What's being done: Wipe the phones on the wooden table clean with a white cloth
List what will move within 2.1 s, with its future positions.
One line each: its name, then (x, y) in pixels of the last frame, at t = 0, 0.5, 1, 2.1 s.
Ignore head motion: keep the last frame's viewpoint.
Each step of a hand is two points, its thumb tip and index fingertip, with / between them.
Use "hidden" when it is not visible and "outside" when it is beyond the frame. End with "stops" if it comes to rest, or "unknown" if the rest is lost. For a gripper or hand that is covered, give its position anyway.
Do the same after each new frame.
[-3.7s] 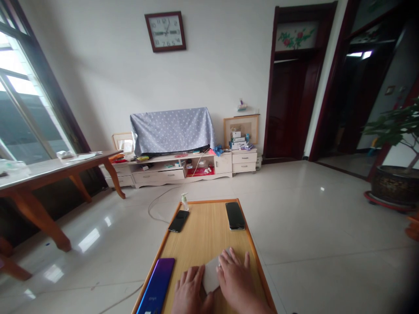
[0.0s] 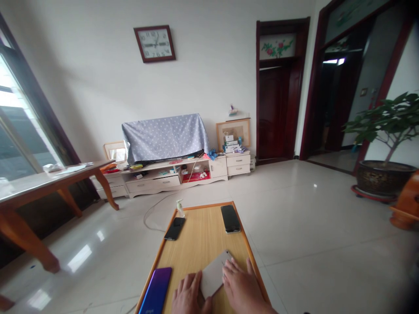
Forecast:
white and silver smartphone: (215, 275) (216, 275) (216, 272) (213, 265)
small white cloth: hidden hidden (225, 271) (232, 261)
left hand: (207, 302)/(201, 273) (208, 300)/(201, 273) (212, 297)/(205, 279) (197, 264)/(200, 272)
right hand: (225, 279)/(218, 271) (223, 286)/(215, 278) (229, 273)/(222, 271) (234, 252)/(231, 255)

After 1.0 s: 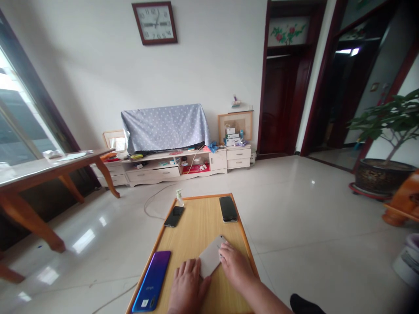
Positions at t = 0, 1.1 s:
small white cloth: (221, 256) (228, 247)
left hand: (207, 277)/(202, 262) (194, 249)/(196, 256)
right hand: (224, 257)/(218, 255) (230, 239)/(227, 241)

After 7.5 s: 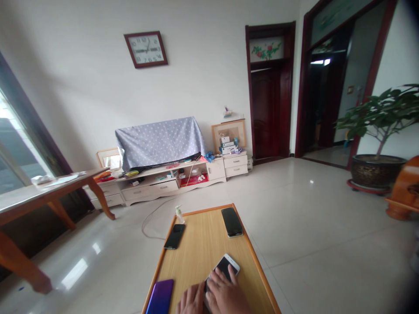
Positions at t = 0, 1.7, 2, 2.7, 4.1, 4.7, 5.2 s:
small white cloth: hidden hidden (228, 282) (217, 292) (212, 274) (217, 267) (218, 269)
right hand: (209, 292)/(205, 281) (217, 309)/(215, 296) (228, 283)/(224, 275) (217, 291)/(215, 278) (213, 275)/(207, 269) (218, 268)/(215, 259) (218, 271)/(213, 263)

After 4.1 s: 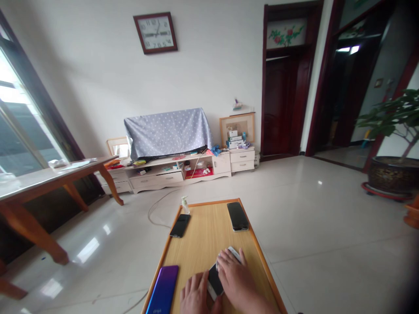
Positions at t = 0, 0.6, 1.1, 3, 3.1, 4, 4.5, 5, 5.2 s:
small white cloth: (218, 265) (223, 259) (224, 261) (227, 291) (226, 290) (225, 280) (224, 272) (232, 251) hidden
right hand: (220, 266)/(213, 260) (224, 260)/(221, 251) (224, 263)/(219, 255) (231, 298)/(222, 283) (230, 301)/(221, 288) (227, 283)/(221, 268) (225, 273)/(220, 263) (225, 266)/(220, 259) (214, 285)/(209, 273)

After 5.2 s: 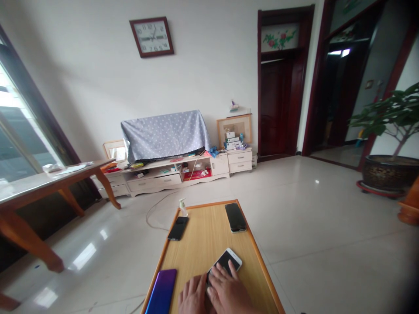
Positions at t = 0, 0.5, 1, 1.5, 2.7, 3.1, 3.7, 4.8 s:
small white cloth: hidden hidden hidden (212, 283) (215, 299) (221, 289) (220, 300) hidden
right hand: (211, 287)/(206, 276) (210, 281)/(207, 268) (211, 277)/(206, 270) (214, 280)/(209, 269) (216, 299)/(210, 287) (222, 288)/(217, 276) (221, 299)/(218, 285) (220, 296)/(219, 278)

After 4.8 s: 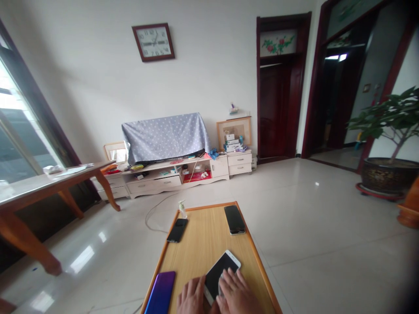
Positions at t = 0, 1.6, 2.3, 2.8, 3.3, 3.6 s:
right hand: (219, 298)/(218, 280) (215, 290)/(212, 274) (218, 284)/(211, 277) (215, 288)/(208, 280) (213, 291)/(207, 281) (221, 273)/(216, 264)

